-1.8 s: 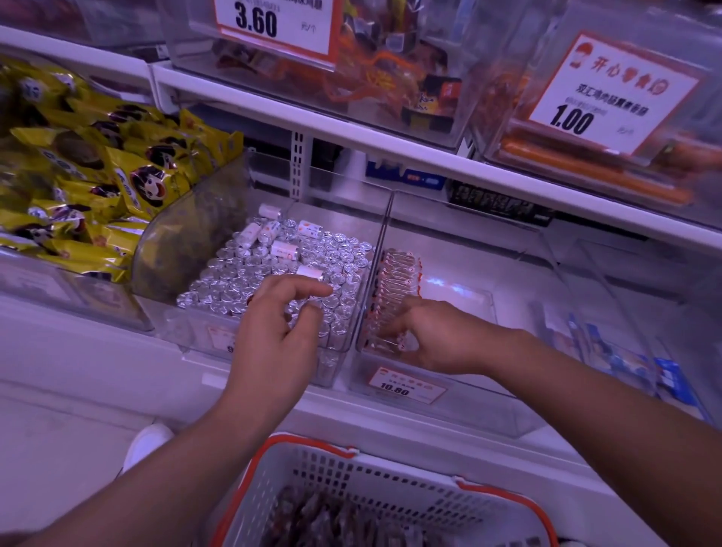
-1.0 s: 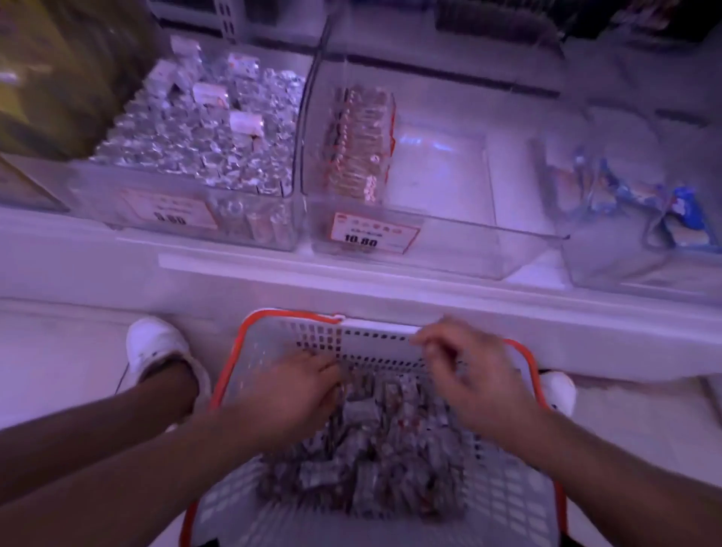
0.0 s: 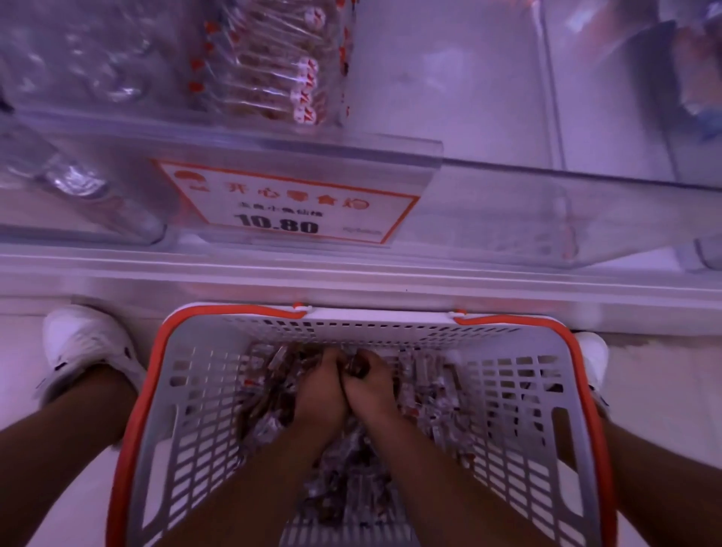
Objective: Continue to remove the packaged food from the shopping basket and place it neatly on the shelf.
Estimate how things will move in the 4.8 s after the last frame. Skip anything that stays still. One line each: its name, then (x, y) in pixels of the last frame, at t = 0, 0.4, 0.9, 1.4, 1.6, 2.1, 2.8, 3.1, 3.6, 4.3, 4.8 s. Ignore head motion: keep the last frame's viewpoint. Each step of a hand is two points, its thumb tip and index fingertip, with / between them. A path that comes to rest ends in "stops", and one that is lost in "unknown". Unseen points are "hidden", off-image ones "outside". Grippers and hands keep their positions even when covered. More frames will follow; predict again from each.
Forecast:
bunch of clear-wrapped brown snacks: (354, 365) (330, 368) (361, 442) (408, 383) (403, 380) (282, 342) (314, 348) (320, 339) (340, 363) (389, 351) (339, 354)
left hand: (344, 376)/(347, 366) (329, 395)/(343, 379) outside/(352, 453) (360, 360)/(430, 326) (345, 338)/(415, 330) (275, 310)/(306, 273) (369, 368)/(291, 255) (356, 376)/(316, 239) (351, 365)/(323, 239) (165, 270)/(347, 276) unknown
right hand: (341, 372)/(347, 376) (335, 387)/(322, 368) outside/(442, 383) (444, 395)/(385, 325) (390, 449)/(387, 341) (390, 510)/(351, 319) (384, 354)/(314, 355) (359, 393)/(403, 266) (367, 339)/(249, 329) unknown

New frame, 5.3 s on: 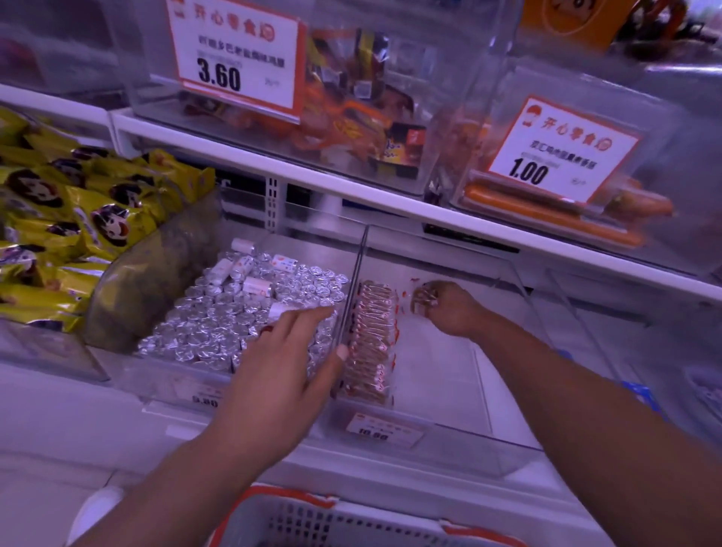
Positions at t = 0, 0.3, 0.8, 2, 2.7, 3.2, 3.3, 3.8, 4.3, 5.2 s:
bunch of clear-wrapped brown snacks: (424, 298) (415, 310) stops
bunch of clear-wrapped brown snacks: hidden hidden hidden hidden hidden hidden outside outside (425, 532) (403, 512)
left hand: (339, 349)/(333, 313) (338, 353)/(332, 317) (340, 352)/(338, 321) (342, 375)/(355, 345) outside outside outside outside (412, 495)/(436, 527) (393, 501)/(383, 475)
right hand: (418, 306)/(422, 297) (415, 322)/(420, 305) (425, 323)/(422, 299) (477, 332)/(482, 298) outside outside outside outside (405, 545)/(429, 527) (434, 513)/(433, 527)

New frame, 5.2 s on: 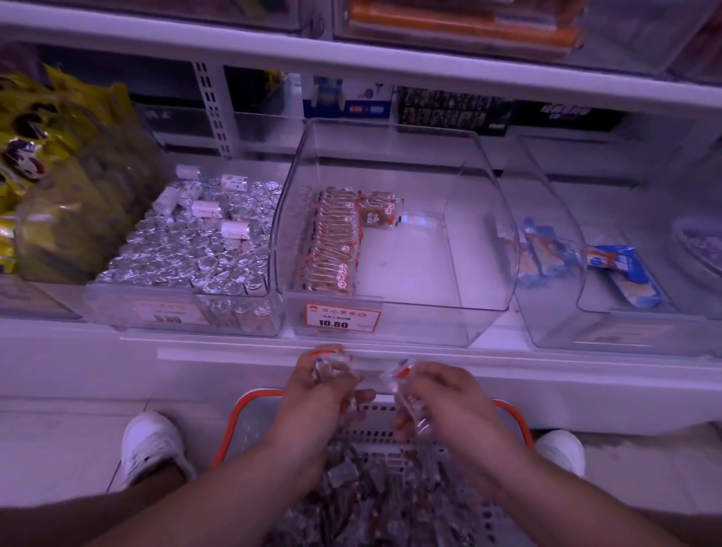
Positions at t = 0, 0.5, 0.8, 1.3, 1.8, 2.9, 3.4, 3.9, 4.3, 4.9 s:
bunch of clear-wrapped brown snacks: (372, 386) (361, 377) (369, 353) (382, 216) (378, 218) (381, 222) stops
bunch of clear-wrapped brown snacks: hidden hidden hidden hidden hidden hidden hidden hidden (398, 513) (420, 483)
left hand: (361, 379)/(351, 359) (355, 348)/(364, 353) (361, 310)/(357, 293) (262, 245)/(268, 225) (264, 252)/(272, 238) (267, 247)/(274, 233) (380, 445)/(386, 433) outside/(369, 504) (352, 546)/(365, 504) (345, 478)/(351, 471)
right hand: (398, 382)/(396, 392) (358, 376)/(340, 362) (360, 368)/(352, 347) (384, 224)/(382, 211) (380, 234)/(385, 193) (383, 246)/(389, 186) (439, 429)/(426, 421) (396, 538)/(420, 485) (410, 531)/(409, 493) (422, 481)/(416, 478)

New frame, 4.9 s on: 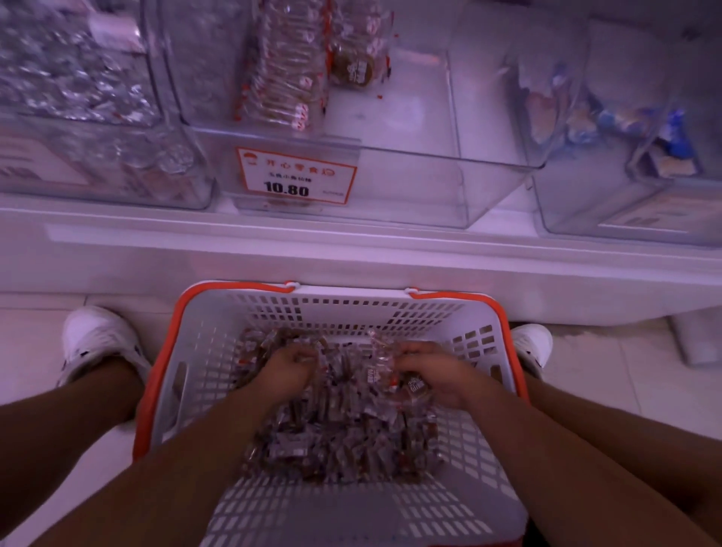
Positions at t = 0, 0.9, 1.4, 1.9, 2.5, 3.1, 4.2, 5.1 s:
bunch of clear-wrapped brown snacks: (389, 372) (337, 299) (340, 314) (323, 296) (325, 291) (366, 153) (362, 95) (363, 99)
left hand: (313, 369)/(318, 362) (314, 302)/(333, 237) (346, 288)/(351, 268) (328, 269)/(315, 242) (345, 261)/(330, 247) (192, 20)/outside (132, 8)/outside (136, 25)/outside
right hand: (392, 371)/(386, 368) (347, 282)/(355, 245) (360, 281)/(341, 230) (348, 291)/(342, 263) (345, 279)/(334, 276) (353, 107)/(326, 122) (357, 110)/(353, 27) (350, 100)/(368, 7)

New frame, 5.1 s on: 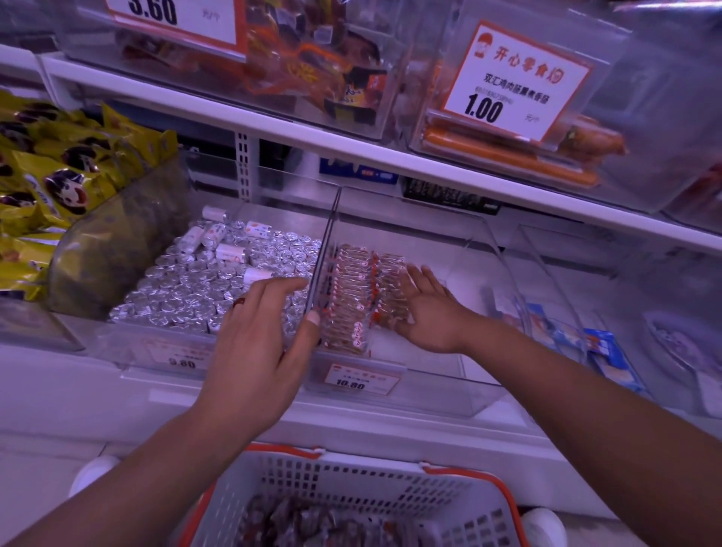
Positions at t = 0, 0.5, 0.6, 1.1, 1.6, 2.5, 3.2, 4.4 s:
bunch of clear-wrapped brown snacks: hidden hidden hidden hidden outside (378, 514) (390, 495) (382, 483)
left hand: (310, 315)/(306, 282) outside outside outside/(338, 524) (362, 541)/(348, 539) (328, 516)/(349, 490) (403, 503)/(393, 489) (365, 470)/(357, 457)
right hand: (389, 318)/(401, 267) outside outside (390, 544)/(418, 534) outside/(369, 546) (415, 532)/(409, 502) (395, 481)/(402, 455) (406, 474)/(395, 460)

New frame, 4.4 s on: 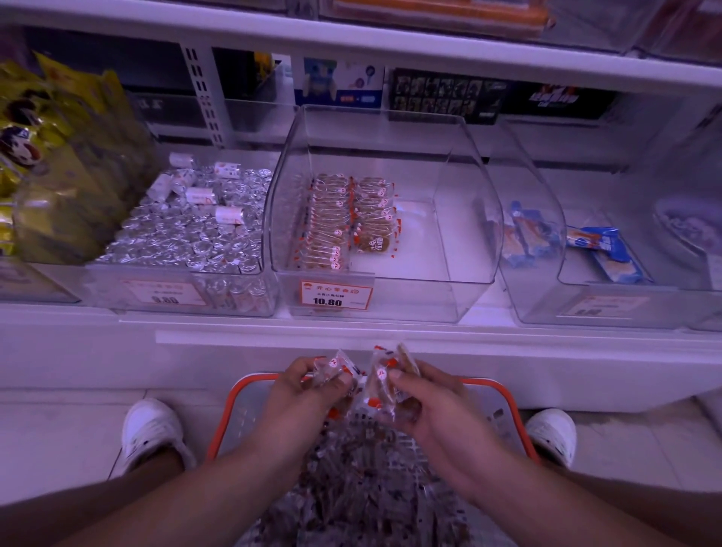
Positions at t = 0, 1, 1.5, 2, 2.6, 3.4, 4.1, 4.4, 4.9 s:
bunch of clear-wrapped brown snacks: (367, 386) (367, 379) (361, 403) (372, 377) (365, 372) (353, 370) (385, 219) (374, 247) (371, 256)
left hand: (350, 377)/(344, 368) (385, 397)/(357, 341) (345, 340)/(362, 355) (358, 351)/(363, 323) (321, 325)/(356, 317) (314, 303)/(360, 317) (236, 210)/(249, 185) (253, 220)/(261, 194) (265, 230)/(263, 199)
right hand: (387, 376)/(376, 365) (385, 359)/(361, 357) (351, 387)/(335, 371) (374, 366)/(343, 365) (367, 358)/(345, 338) (334, 364)/(318, 353) (373, 238)/(376, 202) (371, 275)/(361, 222) (378, 275)/(369, 215)

